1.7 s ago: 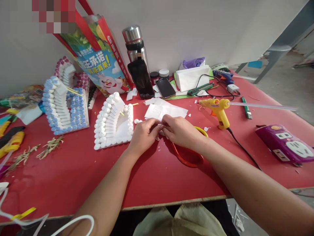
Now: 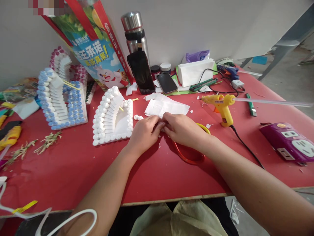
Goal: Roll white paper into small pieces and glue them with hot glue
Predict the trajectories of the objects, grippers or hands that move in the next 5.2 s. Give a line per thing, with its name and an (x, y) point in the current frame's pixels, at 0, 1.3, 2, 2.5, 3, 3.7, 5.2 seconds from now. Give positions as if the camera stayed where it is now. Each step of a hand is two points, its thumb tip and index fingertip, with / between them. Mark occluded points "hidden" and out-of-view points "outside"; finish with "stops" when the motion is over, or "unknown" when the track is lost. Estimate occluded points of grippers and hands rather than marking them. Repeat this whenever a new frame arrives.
left hand: (162, 123)/(162, 128) (162, 123)/(162, 128) (162, 124)/(160, 130) (163, 125)/(160, 130) (163, 124)/(161, 129) (162, 125)/(161, 130) (162, 119)/(163, 118)
right hand: (167, 126)/(167, 126) (167, 125)/(167, 126) (167, 126)/(167, 127) (167, 126)/(167, 127) (167, 126)/(167, 127) (167, 127)/(167, 128) (162, 119)/(166, 123)

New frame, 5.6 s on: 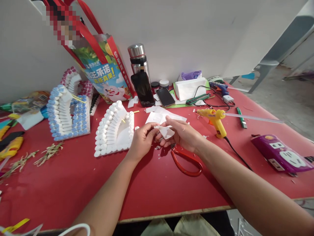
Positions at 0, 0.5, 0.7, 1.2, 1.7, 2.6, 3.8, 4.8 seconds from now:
small rolled white paper piece: (165, 131) (159, 128) (161, 129) stops
left hand: (158, 129)/(162, 128) (159, 129)/(162, 128) (160, 130)/(163, 128) (161, 130)/(161, 129) (163, 133)/(165, 129) (158, 130)/(162, 128) (159, 131)/(160, 131) (163, 133)/(164, 132)
right hand: (165, 118)/(162, 128) (161, 128)/(164, 129) (162, 129)/(165, 131) (163, 131)/(163, 132) (166, 131)/(165, 132) (162, 124)/(164, 128) (162, 131)/(163, 133) (164, 131)/(164, 131)

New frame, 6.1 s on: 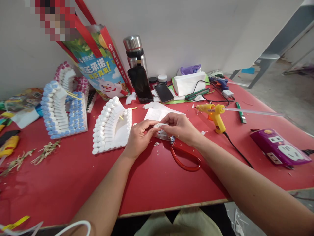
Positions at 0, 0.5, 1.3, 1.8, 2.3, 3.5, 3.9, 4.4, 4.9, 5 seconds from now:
right hand: (160, 127)/(162, 126) (162, 126)/(164, 128) (162, 127)/(161, 130) (160, 125)/(163, 127) (159, 124)/(163, 125) (162, 125)/(163, 128) (163, 126)/(162, 129) (160, 128)/(159, 132) (158, 126)/(161, 130) (158, 126)/(161, 129)

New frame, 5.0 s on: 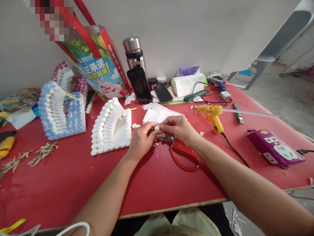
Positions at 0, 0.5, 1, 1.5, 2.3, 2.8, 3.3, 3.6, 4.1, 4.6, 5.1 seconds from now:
small rolled white paper piece: (157, 128) (158, 126) (156, 125) (158, 126) (157, 123) (157, 124) (154, 121) (154, 123) (155, 122) (153, 122) (146, 118)
yellow hot glue gun: (212, 114) (212, 114) (212, 114) (212, 114) (212, 114) (212, 114) (212, 114) (212, 114) (218, 115) (210, 110) (178, 112)
left hand: (162, 131)/(161, 128) (160, 128)/(161, 125) (160, 128)/(160, 124) (158, 125)/(160, 125) (158, 124)/(159, 124) (161, 126)/(159, 126) (156, 122)/(154, 123) (156, 123)/(155, 124) (158, 123)/(156, 124) (155, 123)/(155, 124) (147, 119)/(148, 121)
right hand: (157, 126)/(160, 130) (159, 125)/(162, 126) (159, 125)/(161, 126) (156, 127)/(161, 127) (159, 126)/(162, 124) (162, 125)/(161, 124) (207, 92)/(213, 75) (225, 106)/(257, 85) (217, 120)/(225, 124) (206, 122)/(208, 121) (173, 118)/(174, 128)

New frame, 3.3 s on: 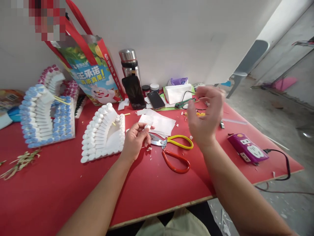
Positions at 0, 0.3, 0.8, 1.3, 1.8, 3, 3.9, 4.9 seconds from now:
small rolled white paper piece: (148, 127) (148, 128) (149, 128) (147, 128) (141, 124) (144, 125) stops
yellow hot glue gun: (200, 116) (200, 116) (203, 122) (196, 118) (169, 118) (167, 126) (169, 124) (168, 127)
left hand: (150, 127)/(148, 128) (150, 129)/(149, 129) (152, 129)/(150, 129) (149, 129)/(149, 129) (142, 125)/(142, 127) (145, 125)/(145, 126) stops
right hand: (193, 103)/(197, 90) (208, 114)/(231, 98) (203, 126)/(210, 129) (194, 128)/(196, 126) (165, 124)/(167, 133) (161, 132)/(157, 132) (163, 129)/(159, 131) (161, 134)/(160, 136)

